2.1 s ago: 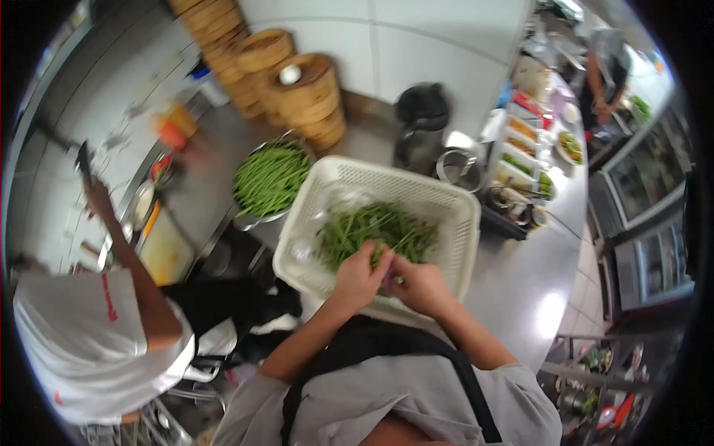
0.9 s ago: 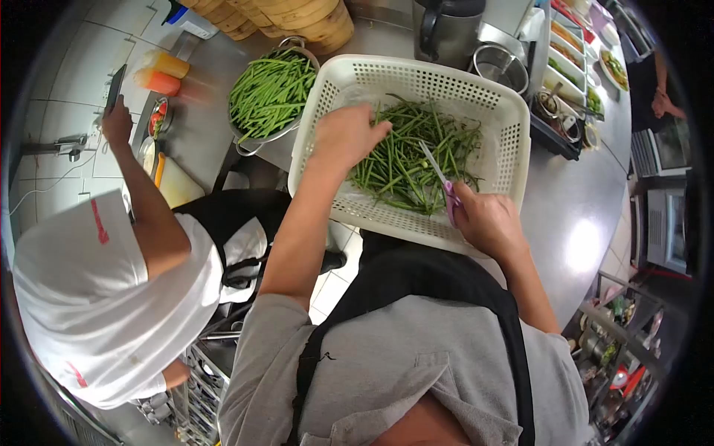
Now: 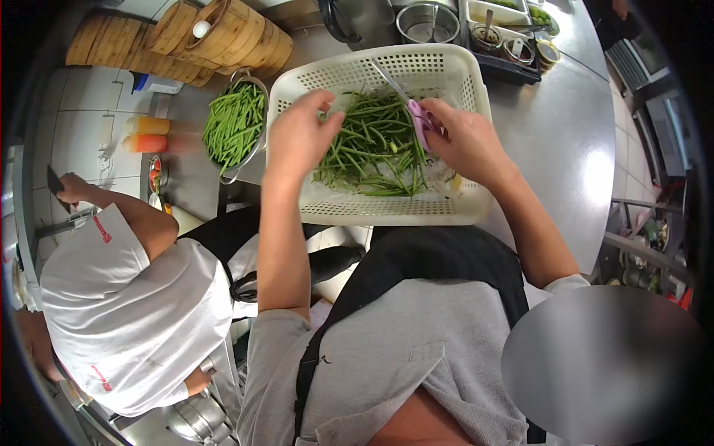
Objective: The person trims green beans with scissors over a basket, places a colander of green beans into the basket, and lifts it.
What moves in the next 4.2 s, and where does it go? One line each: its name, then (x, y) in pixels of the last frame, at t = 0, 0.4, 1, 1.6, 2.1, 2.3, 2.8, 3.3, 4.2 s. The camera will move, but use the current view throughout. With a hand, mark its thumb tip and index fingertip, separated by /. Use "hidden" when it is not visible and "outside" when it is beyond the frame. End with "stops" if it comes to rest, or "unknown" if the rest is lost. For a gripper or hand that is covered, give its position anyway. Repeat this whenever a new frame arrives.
pink-handled scissors: (412, 106) (411, 105) (399, 123) (415, 118) (393, 123) (389, 125) (388, 124) (388, 124) (386, 138)
small bunch of green beans: hidden hidden hidden hidden (320, 103) (332, 113) (353, 141) (305, 123) (303, 130)
left hand: (341, 117)/(326, 93) (354, 133)/(346, 115) (342, 110)/(340, 108) (359, 114)/(355, 108) (320, 116)/(320, 113) (329, 126)/(326, 120) (354, 144)/(351, 138) (296, 118)/(300, 120) (309, 117)/(317, 121)
right hand: (431, 130)/(425, 108) (426, 128)/(424, 113) (421, 130)/(408, 112) (415, 135)/(403, 115) (407, 142)/(399, 122) (408, 146)/(400, 123) (406, 146)/(396, 125) (401, 147)/(394, 122) (403, 154)/(393, 137)

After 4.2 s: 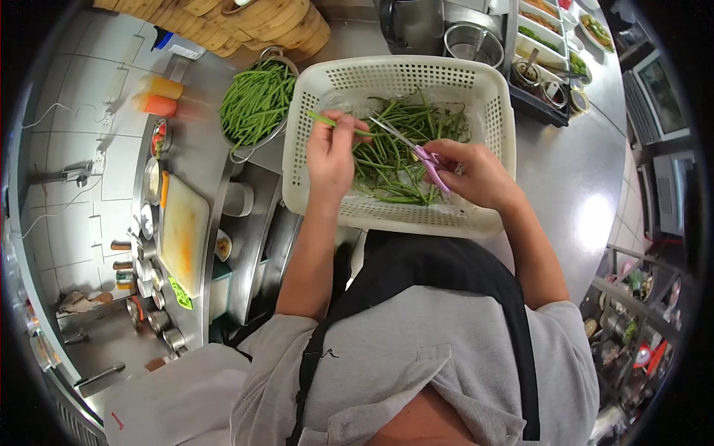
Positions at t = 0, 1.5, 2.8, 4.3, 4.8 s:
pink-handled scissors: (418, 151) (430, 136) (438, 132) (440, 132) (455, 129)
small bunch of green beans: (337, 124) (384, 147) (372, 124) (409, 114) (408, 115)
left hand: (347, 113)/(353, 118) (392, 151)/(386, 137) (361, 120)/(375, 116) (434, 114)/(428, 119) (423, 107)/(420, 98)
right hand: (433, 170)/(425, 151) (434, 157)/(438, 141) (429, 151)/(427, 131) (437, 147)/(444, 130) (443, 151)/(436, 139)

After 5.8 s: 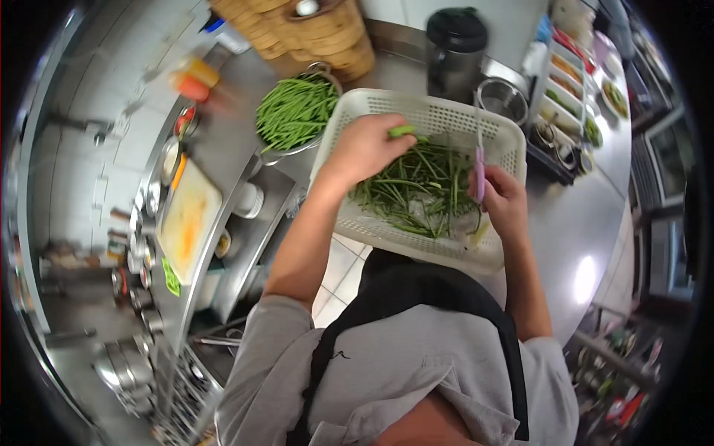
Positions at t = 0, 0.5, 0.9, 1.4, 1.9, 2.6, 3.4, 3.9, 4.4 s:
pink-handled scissors: (480, 154) (452, 169) (449, 169) (447, 178) (448, 173) (449, 175) (457, 165) (451, 173) (453, 171)
small bunch of green beans: (399, 132) (403, 145) (414, 161) (356, 130) (365, 142) (374, 153) (382, 159) (397, 176) (374, 149)
left hand: (413, 138)/(404, 129) (426, 149)/(422, 150) (431, 167)/(426, 165) (359, 121)/(362, 131) (368, 131)/(372, 138) (382, 144)/(384, 148) (393, 167)/(385, 162) (410, 181)/(402, 176) (391, 149)/(393, 146)
right hand: (478, 176)/(471, 173) (455, 196)/(457, 188) (455, 194)/(454, 188) (453, 198)/(453, 194) (453, 197)/(455, 196) (453, 200)/(454, 202) (456, 188)/(462, 193) (449, 195)/(458, 201) (451, 193)/(456, 197)

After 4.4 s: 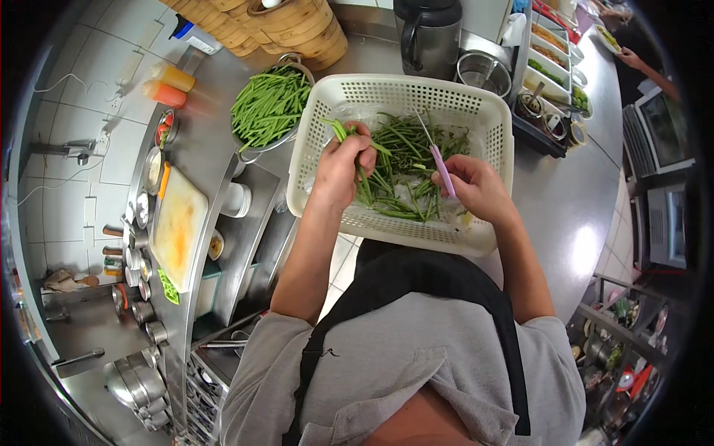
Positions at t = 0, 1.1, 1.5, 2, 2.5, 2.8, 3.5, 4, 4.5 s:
pink-handled scissors: (435, 151) (429, 156) (424, 162) (420, 168) (422, 166) (441, 170) (463, 166) (473, 176) (476, 171)
small bunch of green beans: (348, 136) (372, 154) (259, 88) (261, 83) hidden hidden hidden hidden hidden
left hand: (365, 134)/(367, 130) (382, 136)/(396, 139) (270, 79)/(264, 93) (274, 79)/(254, 73) (322, 103)/(320, 100) (381, 148)/(376, 135) (423, 188)/(431, 170) (378, 152)/(384, 139) (400, 164)/(413, 142)
right hand: (434, 174)/(441, 178) (434, 183)/(438, 171) (432, 182)/(439, 177) (430, 190)/(438, 182) (433, 187)/(444, 184) (452, 190)/(465, 188) (470, 187)/(483, 186) (481, 197)/(492, 195) (482, 193)/(493, 191)

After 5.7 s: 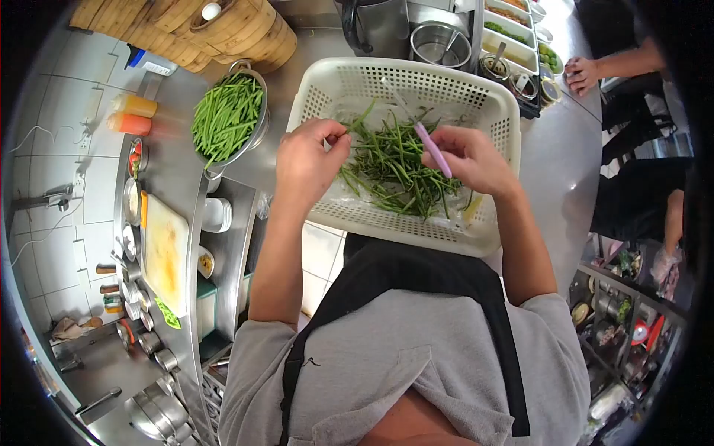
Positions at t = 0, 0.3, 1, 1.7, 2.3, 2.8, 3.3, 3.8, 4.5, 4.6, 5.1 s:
pink-handled scissors: (421, 130) (412, 143) (411, 148) (406, 147) (412, 139) (404, 151) (404, 148) (412, 137) (414, 129) stops
a few thin green beans: (355, 125) (346, 126) (323, 129) (342, 134) (349, 138) (354, 142) (359, 140) (321, 111) (343, 122) (342, 123) (299, 101)
left hand: (348, 139)/(341, 132) (357, 148)/(352, 147) (347, 120)/(345, 119) (359, 126)/(360, 130) (338, 157)/(332, 154) (372, 135)/(371, 145) (378, 140)/(374, 145) (309, 108)/(321, 103) (325, 122)/(335, 114) (327, 122)/(337, 114) (294, 99)/(302, 98)
right hand: (423, 154)/(430, 157) (418, 165)/(436, 167) (417, 171)/(426, 171) (417, 171)/(423, 171) (425, 161)/(433, 157) (420, 171)/(424, 171) (419, 166)/(420, 166) (417, 167)/(425, 154) (418, 157)/(423, 152) stops

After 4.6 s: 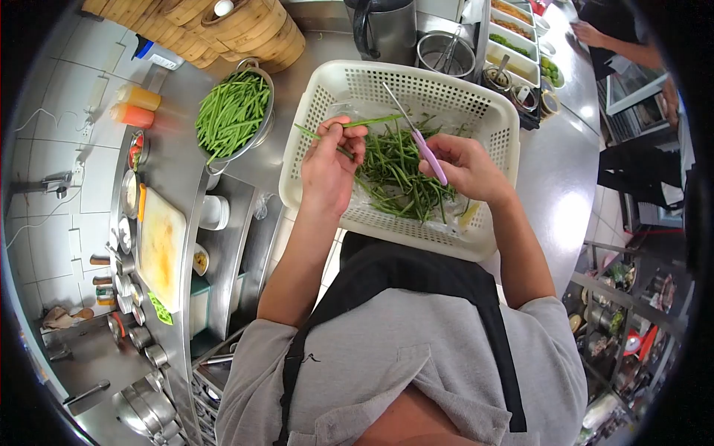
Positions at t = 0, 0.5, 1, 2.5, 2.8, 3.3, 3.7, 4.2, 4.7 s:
pink-handled scissors: (416, 135) (414, 135) (414, 140) (412, 168) (412, 167) (420, 143) (422, 139) (432, 120) (438, 112)
a few thin green beans: (348, 125) (306, 101) hidden hidden hidden (364, 136) (360, 128) (354, 118) (352, 105)
clear plastic bag: (357, 109) (357, 109) (357, 109) (378, 148) (378, 145) (385, 152) (375, 145) (384, 145) (375, 139)
left hand: (333, 124)/(344, 116) (302, 99)/(310, 99) (332, 152)/(323, 151) (341, 149)/(332, 146) (340, 146)/(333, 146) (371, 133)/(362, 127) (336, 137)/(334, 139) (369, 124)/(354, 119) (356, 109)/(344, 105)
right hand: (419, 161)/(424, 157) (421, 160)/(426, 157) (429, 163)/(435, 159) (430, 181)/(441, 180) (428, 181)/(441, 180) (431, 161)/(443, 161) (433, 155)/(446, 157) (436, 139)/(448, 140) (436, 133)/(450, 137)

